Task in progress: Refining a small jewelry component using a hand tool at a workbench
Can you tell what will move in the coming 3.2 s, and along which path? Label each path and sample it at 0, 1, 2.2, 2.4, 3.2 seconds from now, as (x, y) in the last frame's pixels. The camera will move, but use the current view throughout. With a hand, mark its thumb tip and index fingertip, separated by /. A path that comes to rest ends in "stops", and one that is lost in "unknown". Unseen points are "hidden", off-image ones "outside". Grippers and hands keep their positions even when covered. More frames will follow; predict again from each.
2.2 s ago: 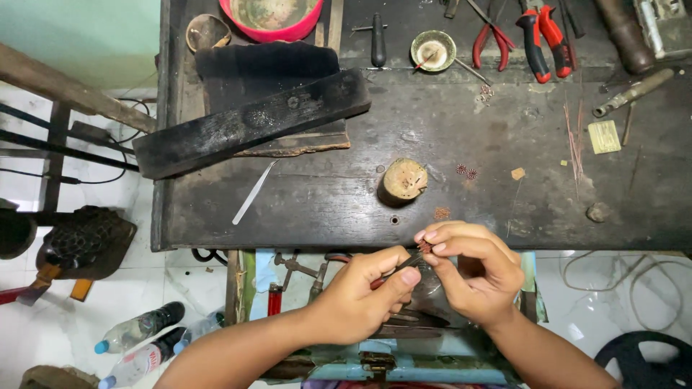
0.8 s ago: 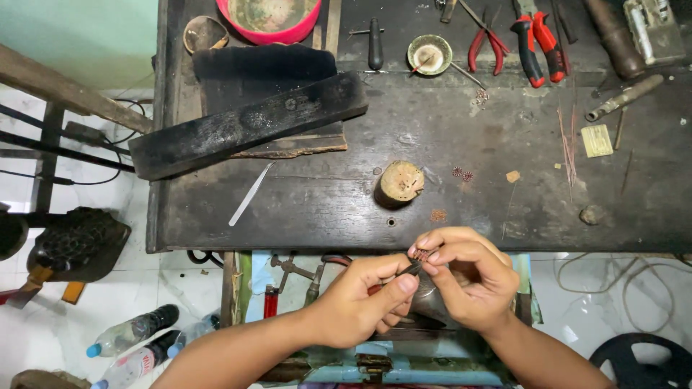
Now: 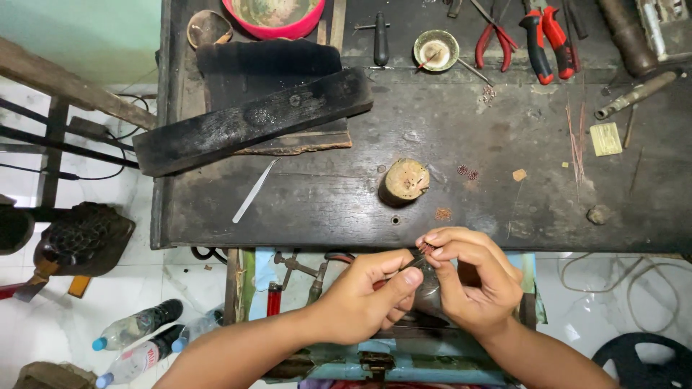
small red-handled pliers with dark jaws: (398, 271) (406, 275) (406, 276) (407, 276) (407, 286)
small copper chain piece: (426, 249) (426, 255) (424, 253) (423, 253) (436, 260)
left hand: (418, 273)/(410, 290) (418, 284)/(408, 306) (419, 286)/(429, 291) (420, 288)/(430, 292) (421, 297)/(429, 296)
right hand: (433, 251)/(436, 255) (434, 261)/(440, 255) (436, 254)/(435, 256) (437, 252)/(435, 256) (447, 263)/(464, 253)

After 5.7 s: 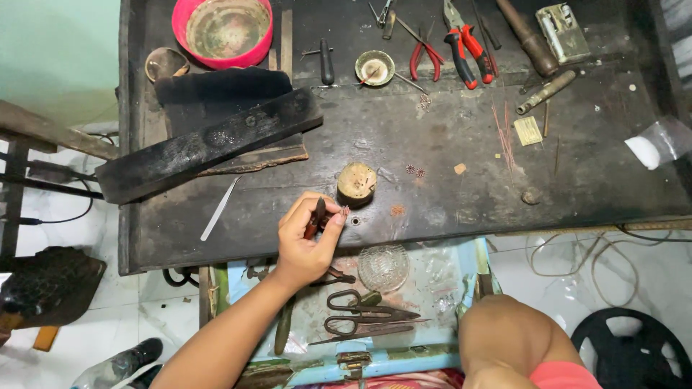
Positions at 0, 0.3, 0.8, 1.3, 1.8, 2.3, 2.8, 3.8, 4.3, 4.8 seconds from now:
small red-handled pliers with dark jaws: (318, 216) (320, 225) (332, 240) (328, 239) (325, 238) (321, 237) (336, 241) (367, 239) (367, 240) (365, 248)
small copper chain piece: (344, 211) (349, 219) (363, 232) (435, 170) (419, 181) (395, 213) (375, 230) (383, 221) stops
left hand: (342, 212)/(339, 212) (343, 219)/(342, 219) (359, 233)/(355, 231) (381, 243)/(388, 226) (389, 244)/(386, 250) (353, 230)/(356, 232) (369, 244)/(370, 247) (357, 246)/(370, 216) (354, 247)/(368, 214) (365, 257)/(373, 238)
right hand: outside/(652, 381) (408, 273)/(413, 257) (367, 235)/(368, 227) (432, 179)/(443, 169) (420, 192)/(426, 179) (396, 223)/(400, 209) (379, 236)/(381, 226) (388, 230)/(393, 215) (387, 230)/(393, 216) (390, 232)/(397, 224)

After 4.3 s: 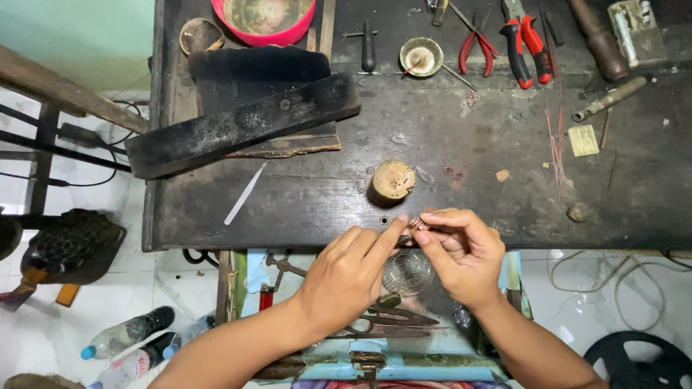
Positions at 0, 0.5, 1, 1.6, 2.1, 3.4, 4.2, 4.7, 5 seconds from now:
small red-handled pliers with dark jaws: (399, 244) (397, 254) (391, 268) (391, 268) (392, 266) (395, 260) (395, 267) stops
small copper chain piece: (416, 224) (422, 228) (413, 244) (413, 248) (413, 245) (412, 238) (413, 244) (413, 252) (413, 252)
left hand: (384, 250)/(404, 217) (397, 263)/(407, 244) (406, 274)/(415, 269) (406, 275)/(415, 274) (407, 270)/(406, 285) (409, 264)/(398, 284) (411, 271)/(403, 292) (408, 281)/(421, 285) (408, 282)/(421, 287)
right hand: (419, 235)/(428, 221) (425, 239)/(434, 232) (418, 252)/(425, 249) (421, 253)/(424, 253) (420, 246)/(423, 250) (418, 241)/(420, 245) (422, 246)/(423, 252) (423, 257)/(425, 253) (424, 256)/(426, 252)

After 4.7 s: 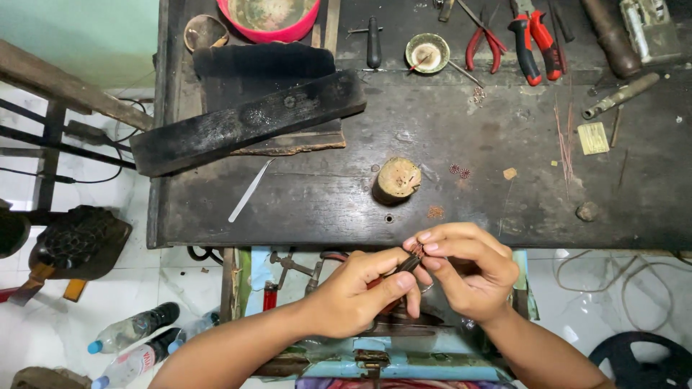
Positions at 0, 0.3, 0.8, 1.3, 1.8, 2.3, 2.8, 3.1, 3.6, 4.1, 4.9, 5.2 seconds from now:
small red-handled pliers with dark jaws: (400, 269) (402, 270) (402, 272) (404, 274) (403, 277) (409, 257) (415, 249) (418, 258) (413, 282) (395, 299) (404, 257) (407, 243)
small copper chain piece: (418, 251) (418, 250) (417, 253) (419, 255) (426, 249) (475, 203) (472, 198) (463, 203) (441, 215) (409, 252) (434, 227) (433, 229)
left hand: (413, 279)/(426, 284) (413, 281)/(426, 285) (413, 282)/(428, 287) (417, 287)/(431, 284) (414, 286)/(427, 278) (410, 245)/(422, 231) (417, 245)/(423, 231) (411, 248)/(420, 237) (416, 258)/(423, 255) (400, 266)/(406, 268) (403, 262)/(415, 239) (394, 254)/(413, 230)
right hand: (428, 255)/(430, 251) (430, 254)/(431, 251) (431, 254)/(428, 255) (433, 260)/(440, 253) (442, 255)/(449, 244) (486, 207)/(488, 199) (471, 206)/(484, 192) (465, 213)/(475, 202) (447, 224)/(454, 214) (415, 257)/(419, 247) (437, 237)/(448, 228) (435, 239)/(447, 228)

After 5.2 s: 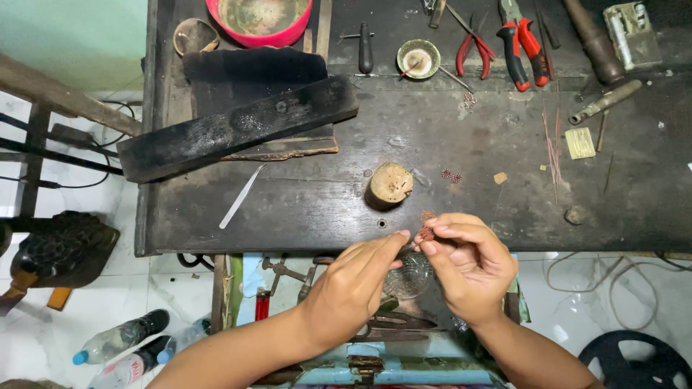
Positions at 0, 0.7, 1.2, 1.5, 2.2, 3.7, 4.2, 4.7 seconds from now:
small red-handled pliers with dark jaws: (400, 250) (402, 250) (401, 250) (401, 251) (392, 275) stops
small copper chain piece: (426, 234) (425, 232) (423, 232) (422, 232) (418, 241) (412, 255) stops
left hand: (387, 260)/(406, 237) (380, 261)/(403, 234) (382, 261)/(405, 231) (387, 259)/(403, 228) (401, 281)/(410, 269) (403, 283)/(396, 293) stops
right hand: (428, 245)/(439, 233) (427, 239)/(439, 232) (425, 239)/(437, 231) (425, 240)/(437, 231) (422, 250)/(429, 247) (417, 256)/(423, 262) (421, 257)/(424, 264) (423, 253)/(424, 265)

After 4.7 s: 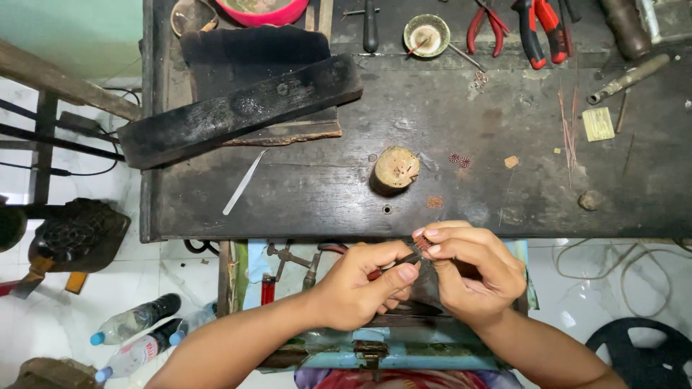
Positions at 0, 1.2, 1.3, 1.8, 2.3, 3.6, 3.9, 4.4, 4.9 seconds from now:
small red-handled pliers with dark jaws: (398, 263) (397, 263) (397, 263) (398, 263) (398, 264) (414, 245) (414, 238) (422, 235) (411, 231)
small copper chain piece: (423, 243) (421, 243) (421, 243) (421, 240) (421, 242) (460, 216) (468, 214) (471, 204) (464, 203)
left hand: (412, 271)/(406, 283) (412, 270)/(404, 283) (412, 271)/(399, 285) (411, 274)/(420, 282) (410, 274)/(419, 282) (409, 245)/(417, 226) (413, 242)/(420, 215) (427, 243)/(432, 209) (417, 239)/(417, 210)
right hand: (431, 240)/(432, 252) (428, 240)/(431, 251) (427, 243)/(432, 250) (427, 241)/(430, 250) (427, 240)/(430, 251) (467, 221)/(486, 215) (469, 217)/(488, 216) (476, 211)/(488, 207) (470, 208)/(486, 203)

